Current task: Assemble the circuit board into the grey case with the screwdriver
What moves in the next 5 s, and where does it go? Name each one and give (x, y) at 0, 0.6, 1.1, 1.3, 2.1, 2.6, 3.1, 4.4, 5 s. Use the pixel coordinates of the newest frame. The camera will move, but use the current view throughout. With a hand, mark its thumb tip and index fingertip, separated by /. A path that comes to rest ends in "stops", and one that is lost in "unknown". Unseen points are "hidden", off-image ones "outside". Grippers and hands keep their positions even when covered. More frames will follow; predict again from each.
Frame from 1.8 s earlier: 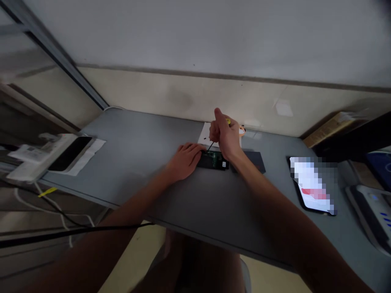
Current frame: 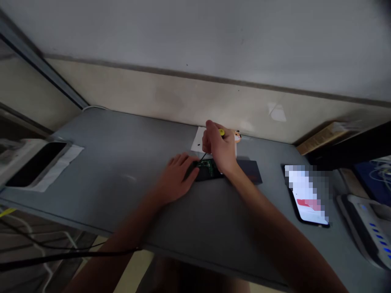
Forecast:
black and yellow screwdriver: (213, 142) (214, 143) (210, 147) (209, 148) (211, 145) (208, 144) (210, 138) (202, 146) (248, 162)
grey case: (249, 171) (249, 171) (249, 171) (249, 171) (249, 171) (249, 171) (249, 171) (249, 171) (239, 175)
left hand: (195, 169)/(199, 163) (192, 173)/(200, 164) (194, 169)/(199, 164) (194, 169)/(199, 163) (195, 168)/(199, 164) (195, 169)/(199, 163) (195, 168)/(199, 163) (193, 168)/(199, 164) (198, 182)/(203, 160)
right hand: (206, 114)/(212, 140) (208, 113)/(214, 141) (201, 119)/(209, 144) (199, 120)/(207, 146) (205, 122)/(214, 134) (209, 122)/(207, 133) (220, 113)/(205, 127) (189, 130)/(189, 139) (229, 168)/(228, 158)

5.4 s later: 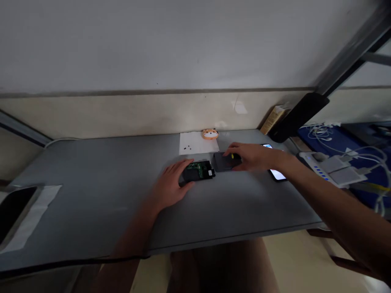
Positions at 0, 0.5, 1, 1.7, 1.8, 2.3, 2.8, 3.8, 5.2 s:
black and yellow screwdriver: (235, 158) (222, 166) (214, 172) (220, 144) (216, 146) (210, 151) (214, 143) (207, 153) (213, 146)
grey case: (225, 162) (213, 171) (199, 175) (203, 175) (203, 174) (202, 175) (201, 173) (202, 173) (201, 160)
left hand: (190, 179)/(193, 160) (193, 184)/(191, 162) (191, 187)/(190, 159) (194, 187)/(191, 171) (194, 186)/(191, 171) (188, 183)/(188, 172) (191, 184)/(188, 170) (194, 187)/(191, 172) (176, 155)/(181, 162)
right hand: (233, 169)/(222, 159) (225, 180)/(213, 169) (207, 187)/(195, 173) (223, 135)/(217, 145) (219, 139)/(215, 145) (207, 155)/(205, 152) (220, 137)/(213, 144) (209, 147)/(206, 153) (219, 135)/(214, 145)

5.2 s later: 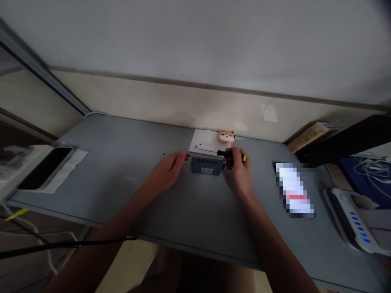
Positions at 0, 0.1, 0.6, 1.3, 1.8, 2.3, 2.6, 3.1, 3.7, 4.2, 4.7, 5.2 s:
black and yellow screwdriver: (224, 154) (229, 153) (233, 154) (200, 178) (199, 178) (238, 163) (233, 161) (230, 162) (230, 162) (223, 153) stops
small black screw: (164, 154) (165, 155) (170, 161) (178, 170) (177, 171) hidden hidden hidden hidden hidden hidden hidden
left hand: (183, 153)/(188, 160) (171, 153)/(172, 152) (164, 154)/(165, 156) (174, 170)/(179, 169) (174, 171)/(179, 170) (186, 166)/(191, 154) (191, 168)/(195, 158) (192, 167)/(195, 160) (191, 167)/(196, 164) (190, 168)/(195, 167) (188, 167)/(194, 165) (193, 148)/(201, 150)
right hand: (233, 143)/(225, 152) (239, 142)/(231, 151) (247, 144)/(238, 154) (200, 174)/(197, 182) (200, 172)/(196, 180) (253, 151)/(243, 161) (247, 150)/(237, 158) (243, 150)/(232, 159) (245, 149)/(234, 158) (229, 148)/(224, 154) (224, 153)/(221, 153) (228, 151)/(222, 153)

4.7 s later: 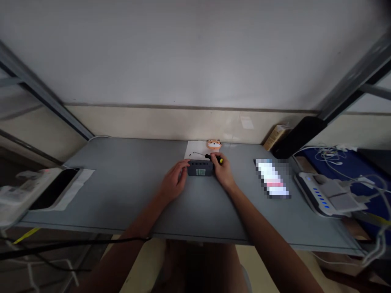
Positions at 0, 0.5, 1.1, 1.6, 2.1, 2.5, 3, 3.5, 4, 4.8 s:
black and yellow screwdriver: (210, 156) (211, 155) (227, 156) (237, 160) (236, 161) (236, 161) (233, 163) (233, 162) (233, 162) (212, 157)
small black screw: hidden hidden (205, 151) (211, 160) (211, 163) (211, 163) hidden hidden hidden hidden
left hand: (184, 169)/(190, 167) (187, 151)/(193, 154) (202, 167)/(205, 165) (206, 165)/(206, 161) (200, 167)/(202, 164) (202, 166)/(205, 164) (204, 166)/(207, 166) (204, 166)/(207, 167) stops
right hand: (211, 153)/(210, 156) (214, 151)/(211, 156) (234, 149)/(230, 156) (244, 153)/(243, 160) (243, 153)/(243, 161) (242, 153)/(242, 160) (239, 155)/(238, 161) (239, 154)/(237, 161) (239, 153)/(237, 160) (214, 157)/(211, 156)

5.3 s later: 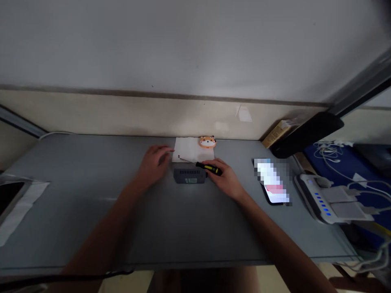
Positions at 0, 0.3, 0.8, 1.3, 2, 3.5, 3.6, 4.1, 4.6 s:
black and yellow screwdriver: (203, 166) (201, 166) (204, 165) (205, 164) (208, 165) (208, 166) (209, 167) (211, 168) (212, 169)
left hand: (167, 153)/(173, 151) (171, 157)/(179, 155) (178, 160)/(181, 158) (178, 161)/(179, 160) (177, 160)/(181, 164) (172, 165)/(183, 164) stops
right hand: (204, 170)/(200, 164) (205, 171)/(198, 164) (207, 166)/(204, 162) (210, 166)/(205, 162) (212, 167)/(207, 164) (211, 165)/(208, 164) (212, 165)/(208, 164) (207, 169)/(206, 165) (208, 169)/(208, 164)

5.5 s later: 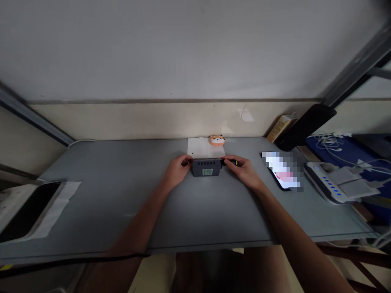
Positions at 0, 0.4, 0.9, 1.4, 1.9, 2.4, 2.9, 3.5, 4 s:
black and yellow screwdriver: (227, 161) (226, 163) (227, 162) (227, 162) (227, 160) (232, 155) (236, 157) (246, 154) (238, 161)
small black screw: hidden hidden hidden hidden hidden (207, 149) (211, 151) (216, 147) (196, 162)
left hand: (189, 164)/(194, 162) (190, 163)/(196, 163) (190, 163)/(197, 162) (191, 163)/(197, 162) (189, 155)/(192, 150) (196, 164)/(197, 159) (196, 165)/(198, 164) (200, 172)/(199, 169) (194, 163)/(196, 164)
right hand: (223, 161)/(220, 160) (224, 161)/(220, 161) (224, 162)/(220, 161) (225, 162)/(220, 160) (227, 158)/(223, 158) (235, 150)/(231, 153) (240, 152)/(236, 156) (252, 148)/(248, 152) (244, 152)/(241, 158)

